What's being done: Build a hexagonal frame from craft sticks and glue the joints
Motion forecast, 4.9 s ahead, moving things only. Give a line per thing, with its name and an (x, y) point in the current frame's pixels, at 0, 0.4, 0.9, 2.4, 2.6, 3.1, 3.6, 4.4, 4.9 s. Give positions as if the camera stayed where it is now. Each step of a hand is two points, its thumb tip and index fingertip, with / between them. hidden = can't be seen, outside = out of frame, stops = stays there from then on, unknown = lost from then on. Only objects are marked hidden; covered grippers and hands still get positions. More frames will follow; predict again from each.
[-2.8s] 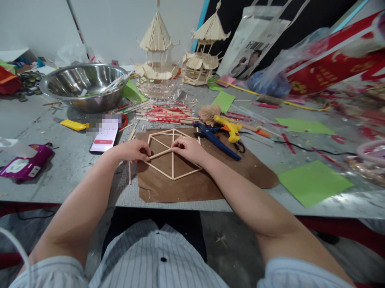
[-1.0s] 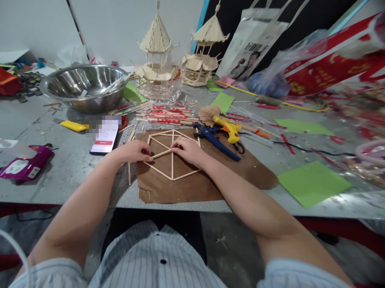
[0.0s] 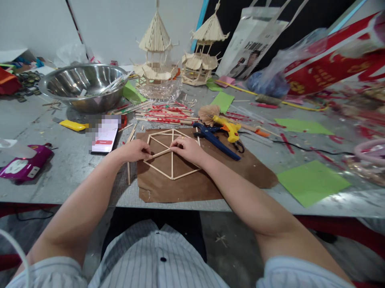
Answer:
wooden craft stick: (159, 154) (159, 154) (159, 154) (160, 151) (158, 141) (152, 137) (149, 134) (147, 133) (149, 135)
yellow hot glue gun: (228, 126) (228, 126) (228, 126) (228, 126) (228, 126) (229, 124) (241, 112) (173, 149) (168, 153)
left hand: (152, 158)/(149, 159) (151, 158)/(148, 159) (155, 157)/(153, 157) (155, 154)/(152, 156) (155, 146)/(152, 149) (153, 142)/(150, 146) (152, 139)/(149, 142) (150, 137)/(146, 141) (153, 140)/(149, 143)
right hand: (171, 149)/(171, 150) (171, 149)/(170, 150) (171, 149)/(170, 150) (174, 143)/(172, 144) (197, 129)/(196, 130) (223, 128)/(231, 130) (223, 121)/(228, 119) (171, 160)/(170, 157) (165, 164)/(163, 159)

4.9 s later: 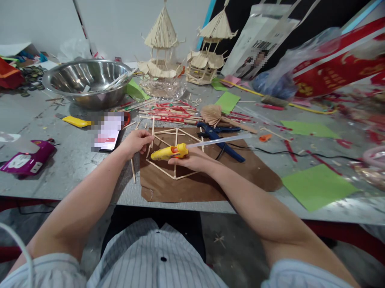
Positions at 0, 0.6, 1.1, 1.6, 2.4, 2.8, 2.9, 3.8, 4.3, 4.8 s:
yellow hot glue gun: (172, 152) (172, 151) (173, 150) (175, 150) (178, 148) (180, 146) (180, 146) (185, 143) (187, 143) (189, 142)
right hand: (168, 163)/(166, 158) (168, 163)/(167, 157) (169, 162)/(168, 157) (172, 161)/(171, 156) (175, 159)/(174, 155) (177, 157)/(176, 154) (177, 156)/(177, 154) (181, 154)/(184, 153) (184, 153)/(185, 152) (185, 153)/(185, 150)

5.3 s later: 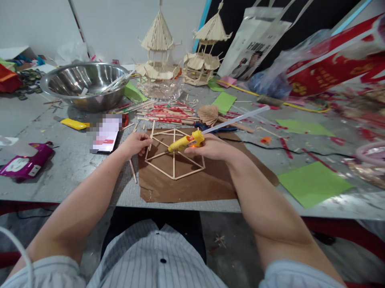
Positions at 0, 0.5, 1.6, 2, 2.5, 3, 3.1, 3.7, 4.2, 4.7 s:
yellow hot glue gun: (188, 142) (191, 141) (195, 138) (196, 138) (197, 137) (197, 137) (197, 137) (198, 137) (231, 115) (226, 122)
right hand: (185, 152)/(187, 151) (187, 151)/(188, 149) (191, 148)/(191, 146) (192, 148)/(191, 145) (192, 147)/(192, 144) (193, 147)/(192, 144) (192, 147)/(192, 144) (193, 147)/(195, 145) (221, 114)/(221, 120) (222, 122)/(228, 129)

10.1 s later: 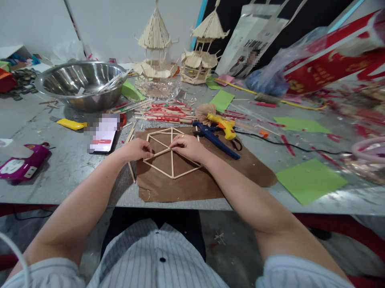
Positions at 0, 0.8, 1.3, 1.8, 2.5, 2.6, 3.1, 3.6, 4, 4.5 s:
left hand: (153, 156)/(150, 156) (153, 156)/(150, 157) (153, 156)/(151, 156) (154, 152)/(150, 154) (155, 156)/(151, 154) (154, 156)/(151, 155) (150, 150)/(149, 150) (145, 141)/(145, 139) (144, 141)/(142, 142) (141, 138)/(138, 139)
right hand: (172, 149)/(169, 150) (172, 149)/(169, 150) (172, 149)/(169, 150) (174, 146)/(169, 144) (174, 147)/(172, 145) (174, 147)/(172, 146) (175, 147)/(172, 146) (177, 149)/(172, 148) (181, 151)/(177, 151) (178, 146)/(178, 147)

